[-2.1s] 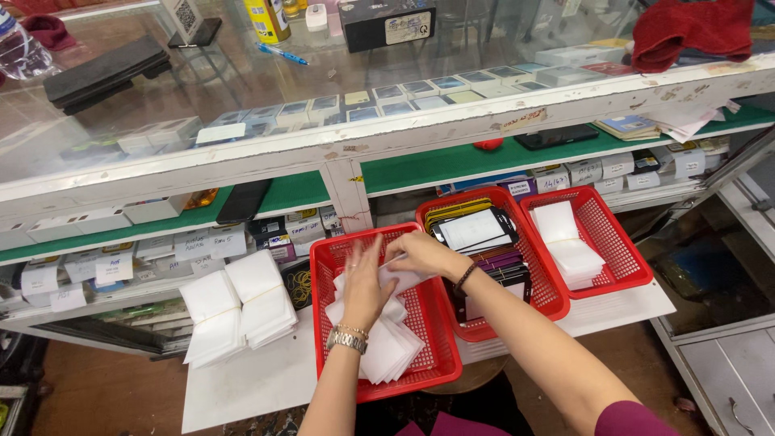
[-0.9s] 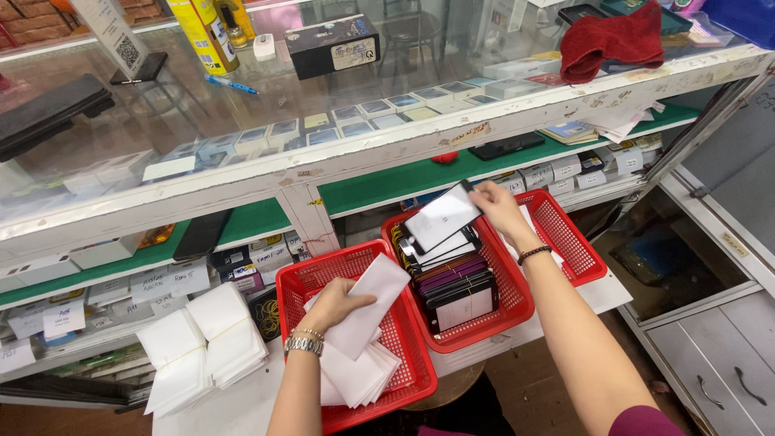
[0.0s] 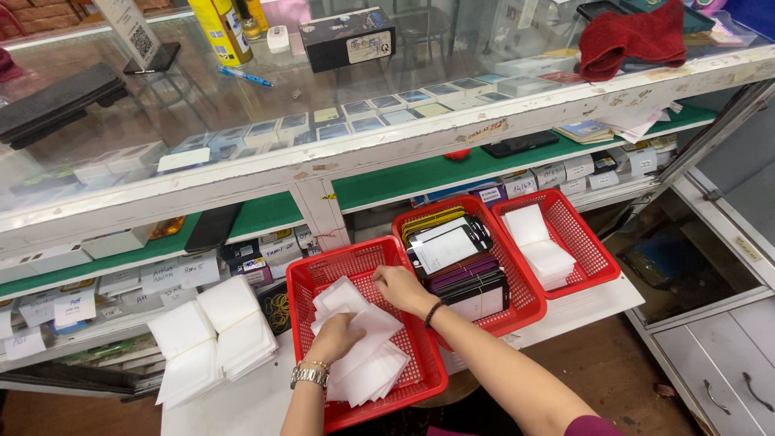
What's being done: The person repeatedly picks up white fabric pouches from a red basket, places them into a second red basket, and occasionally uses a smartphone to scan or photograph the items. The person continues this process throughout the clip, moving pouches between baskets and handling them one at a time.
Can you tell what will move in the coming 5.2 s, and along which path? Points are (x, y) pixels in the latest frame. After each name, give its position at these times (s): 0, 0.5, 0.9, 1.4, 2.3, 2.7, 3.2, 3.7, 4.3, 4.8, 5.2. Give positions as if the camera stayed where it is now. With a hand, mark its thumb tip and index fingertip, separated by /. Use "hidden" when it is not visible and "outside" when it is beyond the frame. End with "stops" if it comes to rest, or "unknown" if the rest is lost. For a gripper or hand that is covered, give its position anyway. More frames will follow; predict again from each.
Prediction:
white fabric pouch: (367, 333) (376, 355) (376, 355) (376, 355) hidden hidden hidden hidden hidden hidden hidden
white fabric pouch: (343, 302) (343, 302) (349, 306) (352, 304) (398, 266) (407, 274) (394, 271) (418, 273) (358, 323) (352, 334) (367, 357)
black-framed phone screen glass: hidden hidden hidden hidden (400, 271) (411, 278) (399, 275) (425, 276) (461, 234) (454, 242) (452, 244)
left hand: (362, 334)/(357, 320) (337, 335)/(341, 284) (351, 342)/(343, 303) (347, 348)/(348, 307) (401, 268)/(399, 269) (407, 261)/(409, 264) (398, 252)/(398, 253) (420, 260)/(419, 265) (358, 302)/(344, 291) (342, 314)/(329, 296) (342, 325)/(355, 292)
right hand: (371, 277)/(371, 273) (362, 318)/(375, 297) (357, 311)/(366, 299) (357, 299)/(366, 291) (399, 201)/(401, 197) (411, 232)/(415, 227) (405, 230)/(408, 226) (428, 229)/(430, 227) (480, 213)/(484, 209) (412, 239)/(414, 222) (363, 316)/(374, 290)

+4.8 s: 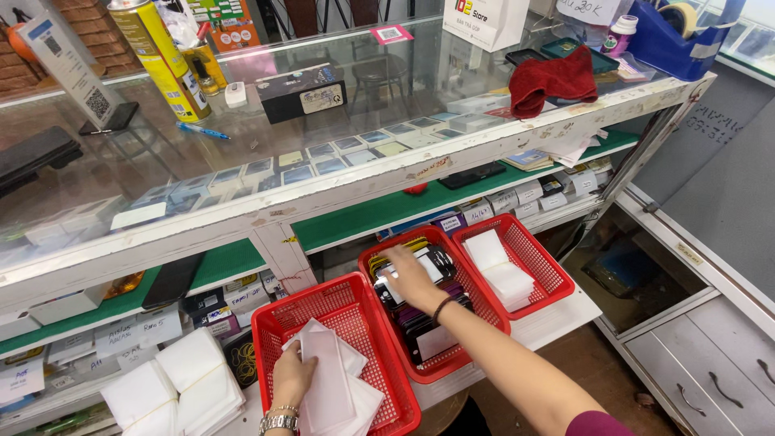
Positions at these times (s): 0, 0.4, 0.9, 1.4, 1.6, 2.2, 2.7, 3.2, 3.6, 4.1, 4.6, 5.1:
white fabric pouch: (327, 378) (343, 400) (343, 400) hidden hidden hidden hidden hidden hidden hidden hidden hidden
white fabric pouch: hidden (318, 343) (325, 343) (320, 301) (323, 293) (317, 285) (359, 329) (354, 331) (361, 343) (365, 336) (323, 376) (349, 399)
black-framed phone screen glass: hidden hidden hidden (321, 301) (324, 292) (318, 285) (361, 331) (355, 332) (364, 338) (407, 260) (413, 273) (422, 269)
left hand: (317, 357)/(302, 339) (318, 369)/(329, 333) (337, 371)/(321, 344) (301, 282)/(301, 275) (306, 272)/(307, 267) (282, 282)/(266, 279) (365, 310)/(367, 316) (364, 313)/(364, 318) (365, 322)/(367, 332) (365, 319)/(370, 324) (302, 384)/(294, 342) (342, 379)/(334, 358)
right hand: (382, 273)/(382, 256) (339, 357)/(349, 329) (330, 344)/(341, 334) (344, 303)/(341, 302) (352, 311)/(343, 305) (359, 287)/(355, 283) (365, 285)/(368, 281) (370, 293)/(370, 287) (383, 293)/(383, 297) (426, 231)/(423, 234) (431, 251)/(434, 233) (340, 364)/(356, 335)

